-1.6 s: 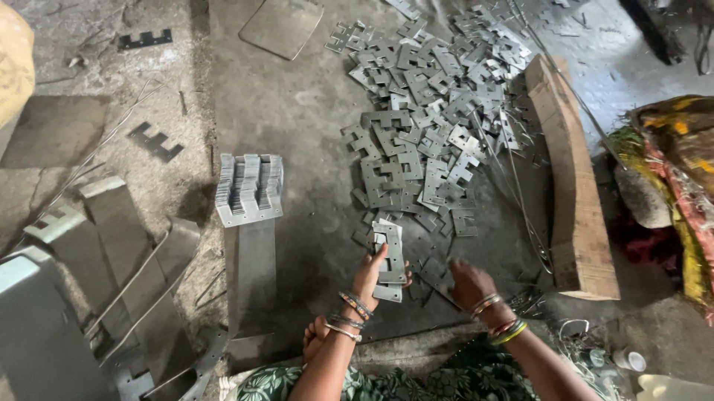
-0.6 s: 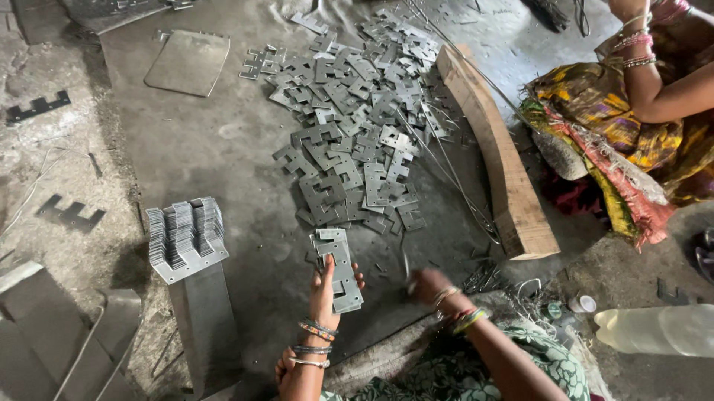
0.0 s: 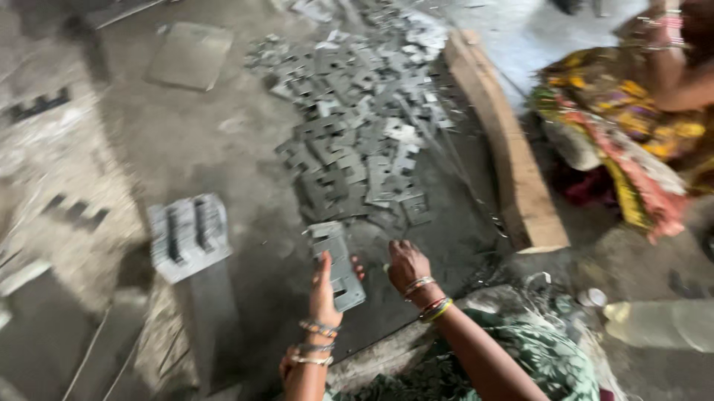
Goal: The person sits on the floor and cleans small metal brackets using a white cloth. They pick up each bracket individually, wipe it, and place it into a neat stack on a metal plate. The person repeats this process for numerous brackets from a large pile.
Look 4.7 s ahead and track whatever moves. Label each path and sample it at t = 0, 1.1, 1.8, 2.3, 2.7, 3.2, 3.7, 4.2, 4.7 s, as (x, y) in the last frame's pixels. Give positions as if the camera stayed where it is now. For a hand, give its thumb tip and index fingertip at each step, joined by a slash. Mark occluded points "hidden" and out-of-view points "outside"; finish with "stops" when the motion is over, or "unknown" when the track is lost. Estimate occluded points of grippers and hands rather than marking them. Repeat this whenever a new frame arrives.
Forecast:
right hand: (387, 261)/(393, 247) (374, 178)/(392, 150) (388, 237)/(395, 220) (383, 240)/(369, 235) (386, 240)/(363, 235) (372, 240)/(351, 239) (393, 278)/(374, 259) (389, 249)/(360, 245) (386, 244)/(359, 239)

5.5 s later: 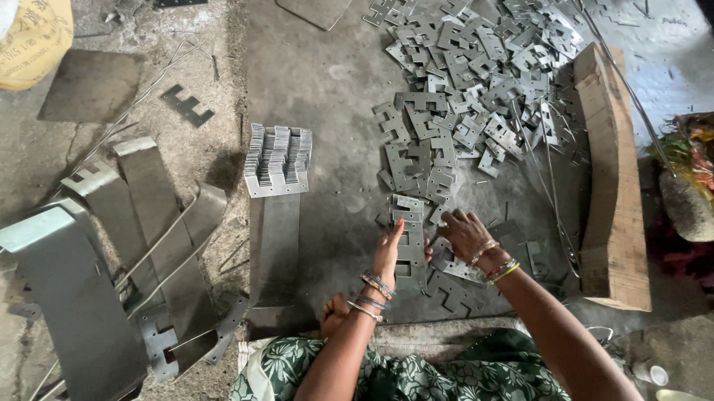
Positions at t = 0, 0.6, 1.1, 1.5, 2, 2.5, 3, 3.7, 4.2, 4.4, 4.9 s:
bunch of E-shaped metal brackets: (409, 242) (403, 239) (409, 244) (411, 242) (415, 249) (413, 251) (416, 255) (411, 256) stops
E-shaped metal bracket: (455, 296) (455, 296) (455, 296) (455, 296) (455, 296) (455, 296) (455, 296) (453, 302) (454, 245) hidden hidden
left hand: (399, 220)/(417, 233) (398, 217)/(404, 230) (385, 217)/(420, 232) (394, 221)/(402, 221) (400, 221)/(427, 237) (391, 219)/(426, 237) (418, 233)/(417, 224) (408, 225)/(418, 231) (397, 223)/(402, 214) (383, 218)/(418, 231) (400, 223)/(418, 227)
right hand: (451, 242)/(431, 231) (458, 233)/(439, 221) (497, 245)/(475, 220) (487, 242)/(485, 231) (463, 254)/(461, 245) (474, 253)/(497, 244) (495, 252)/(499, 240) (452, 313)/(458, 275) (474, 265)/(478, 253) (451, 276)/(441, 264) (460, 237)/(466, 204)

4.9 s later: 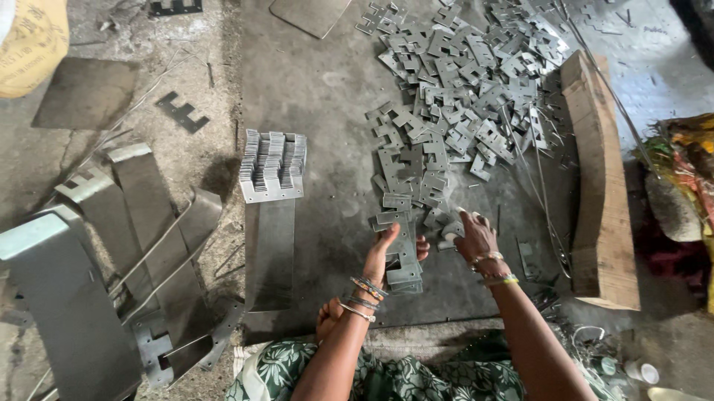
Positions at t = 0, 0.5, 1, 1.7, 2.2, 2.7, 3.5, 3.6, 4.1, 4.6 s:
bunch of E-shaped metal brackets: (403, 254) (399, 257) (401, 254) (406, 253) (422, 290) (402, 283) (418, 284) (412, 264) (249, 264) (260, 166)
E-shaped metal bracket: (448, 226) (430, 240) hidden hidden hidden hidden hidden hidden hidden hidden
left hand: (394, 225)/(411, 230) (391, 225)/(398, 223) (401, 231)/(406, 230) (418, 251)/(414, 234) (402, 289)/(411, 277) (372, 234)/(395, 230) (424, 266)/(386, 235) (432, 290)/(412, 255) (390, 271)/(376, 251) (366, 243)/(360, 234)
right hand: (453, 240)/(459, 207) (461, 226)/(459, 211) (434, 242)/(451, 228) (451, 252)/(453, 231) (432, 302)/(438, 260) (419, 300)/(425, 255) (408, 291)/(412, 264) (403, 274)/(411, 250) (269, 270)/(251, 242) (287, 214)/(285, 173)

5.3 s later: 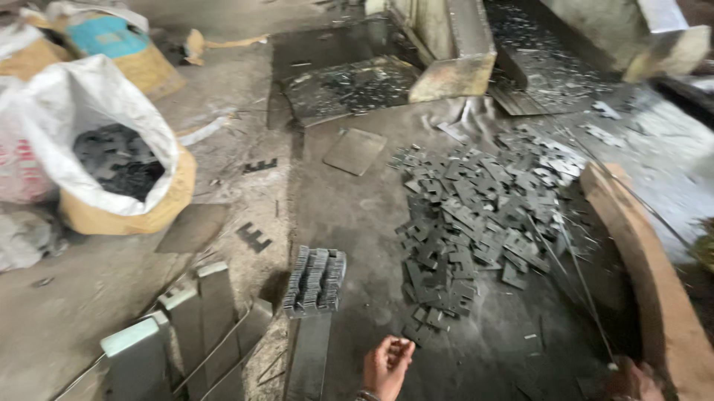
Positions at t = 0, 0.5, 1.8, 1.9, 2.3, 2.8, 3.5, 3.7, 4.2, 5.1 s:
long looped metal wire rod: (582, 292) (597, 275) (481, 314) (489, 313) (443, 222) (422, 171) (462, 252) (426, 220) (442, 230) (453, 308)
left hand: (412, 342)/(407, 346) (419, 348)/(412, 350) (429, 355)/(420, 352) (429, 356)/(420, 354) (431, 352)/(422, 348) (448, 353)/(435, 349) (434, 355)/(425, 350) (432, 355)/(425, 348) (432, 349)/(423, 345) (397, 334)/(388, 332)
right hand: (598, 356)/(613, 343) (596, 334)/(613, 338) (495, 369)/(504, 352) (505, 375)/(514, 358) (447, 267)/(461, 249) (422, 198)/(434, 192) (487, 304)/(495, 288) (441, 260)/(451, 244) (452, 284)/(462, 271) (499, 375)/(490, 350)

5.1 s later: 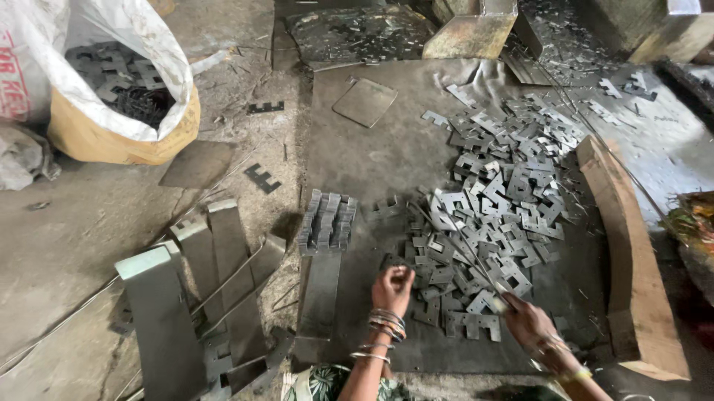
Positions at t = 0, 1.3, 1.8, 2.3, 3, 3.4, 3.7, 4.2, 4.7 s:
long looped metal wire rod: (466, 251) (566, 253) (594, 272) stops
left hand: (415, 269)/(404, 268) (433, 311)/(423, 304) (407, 306)/(411, 296) (410, 310)/(411, 300) (408, 309)/(420, 294) (406, 323)/(410, 301) (403, 313)/(410, 296) (384, 311)/(391, 287) (392, 327)/(392, 292)
right hand: (504, 308)/(497, 288) (587, 306)/(604, 290) (517, 352)/(511, 337) (497, 345)/(489, 322) (504, 362)/(484, 341) (518, 359)/(507, 352) (496, 323)/(481, 316) (527, 310)/(522, 303) (514, 319)/(523, 311)

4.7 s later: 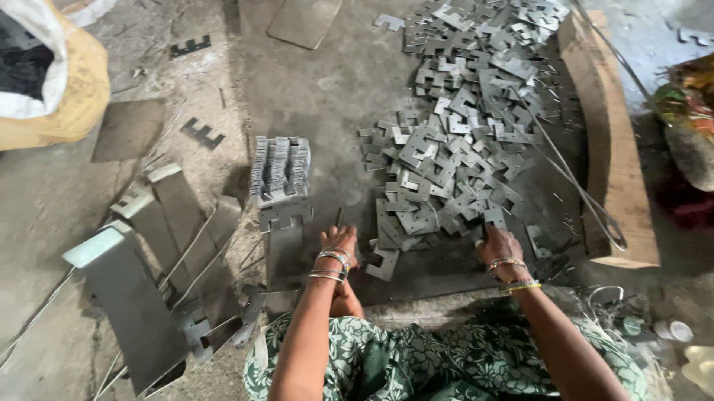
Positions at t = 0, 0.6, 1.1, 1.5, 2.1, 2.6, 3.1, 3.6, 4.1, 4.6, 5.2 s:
small bunch of E-shaped metal brackets: hidden (392, 238) (411, 231) (407, 223) (403, 223) (414, 249) (410, 244) (380, 221) (382, 222) (381, 219) (383, 212)
left hand: (358, 266)/(354, 232) (389, 220)/(396, 219) (413, 225)/(415, 216) (394, 208)/(404, 203) (388, 206)/(408, 205) (404, 215)/(429, 233) (401, 211)/(408, 209) (376, 197)/(369, 195) (380, 200)/(372, 198) (381, 198)/(371, 194) (377, 196)/(372, 202)
right hand: (477, 238)/(486, 228) (458, 242)/(451, 221) (516, 253)/(515, 241) (523, 251)/(520, 231) (550, 231)/(548, 217) (443, 232)/(430, 228) (443, 228)/(431, 215) (406, 201)/(409, 182) (424, 199)/(421, 185) (417, 193)/(421, 183) (382, 155)/(405, 136)

